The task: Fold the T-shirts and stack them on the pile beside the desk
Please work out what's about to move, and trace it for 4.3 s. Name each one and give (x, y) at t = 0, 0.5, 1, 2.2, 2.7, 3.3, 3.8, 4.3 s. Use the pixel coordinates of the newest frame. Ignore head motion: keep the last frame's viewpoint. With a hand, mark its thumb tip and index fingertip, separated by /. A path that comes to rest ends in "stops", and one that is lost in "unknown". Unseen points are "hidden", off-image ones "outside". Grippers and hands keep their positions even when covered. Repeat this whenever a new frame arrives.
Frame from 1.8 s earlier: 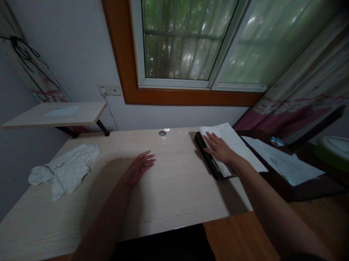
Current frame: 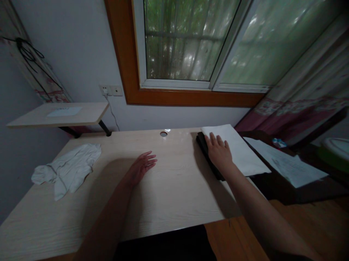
crumpled white T-shirt: (71, 169) (71, 169) (71, 169) (71, 169) (74, 159) (102, 158) (153, 164) (152, 165)
left hand: (147, 158)/(151, 153) (147, 158)/(151, 153) (148, 158)/(151, 153) (120, 151)/(121, 149) (82, 166)/(75, 159) (106, 169)/(104, 161) (130, 161)/(137, 155) (130, 162)/(133, 155)
right hand: (210, 147)/(206, 134) (213, 150)/(208, 136) (202, 159)/(199, 147) (177, 166)/(172, 160) (178, 165)/(172, 162) (180, 166)/(175, 164) (179, 166)/(175, 167) (165, 178)/(160, 170)

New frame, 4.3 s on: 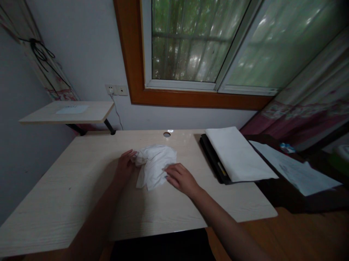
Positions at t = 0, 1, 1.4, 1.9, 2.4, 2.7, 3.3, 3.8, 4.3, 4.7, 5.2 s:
crumpled white T-shirt: (155, 165) (167, 163) (168, 162) (155, 164) (155, 165) (154, 164) (152, 162) (155, 162) (154, 158) (156, 157) (161, 165)
left hand: (133, 161)/(136, 154) (149, 176)/(154, 168) (130, 162)/(130, 160) (115, 157)/(112, 156) (113, 156)/(112, 155) (114, 156)/(113, 154) (116, 156)/(114, 155) (113, 158)/(111, 155) (131, 164)/(131, 158) (136, 168)/(142, 160) (133, 163)/(135, 160)

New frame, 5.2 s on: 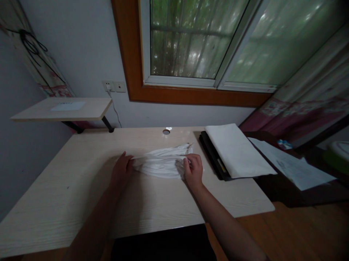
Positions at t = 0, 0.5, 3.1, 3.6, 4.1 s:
crumpled white T-shirt: (162, 162) (160, 169) (166, 172) (165, 195) (167, 154)
left hand: (133, 161)/(134, 158) (127, 158)/(128, 161) (128, 150)/(129, 149) (142, 180)/(146, 166) (116, 139)/(114, 130)
right hand: (186, 160)/(184, 159) (172, 165)/(173, 158) (192, 144)/(187, 139) (184, 176)/(177, 162) (190, 130)/(192, 118)

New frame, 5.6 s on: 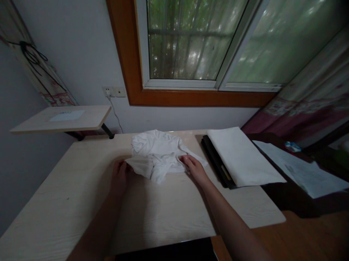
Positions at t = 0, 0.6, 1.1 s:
crumpled white T-shirt: (159, 154) (150, 154) (151, 153)
left hand: (126, 162)/(127, 162) (109, 162)/(106, 162) (135, 167)/(132, 163)
right hand: (185, 157)/(181, 159) (189, 159)/(186, 159) (169, 171)/(166, 168)

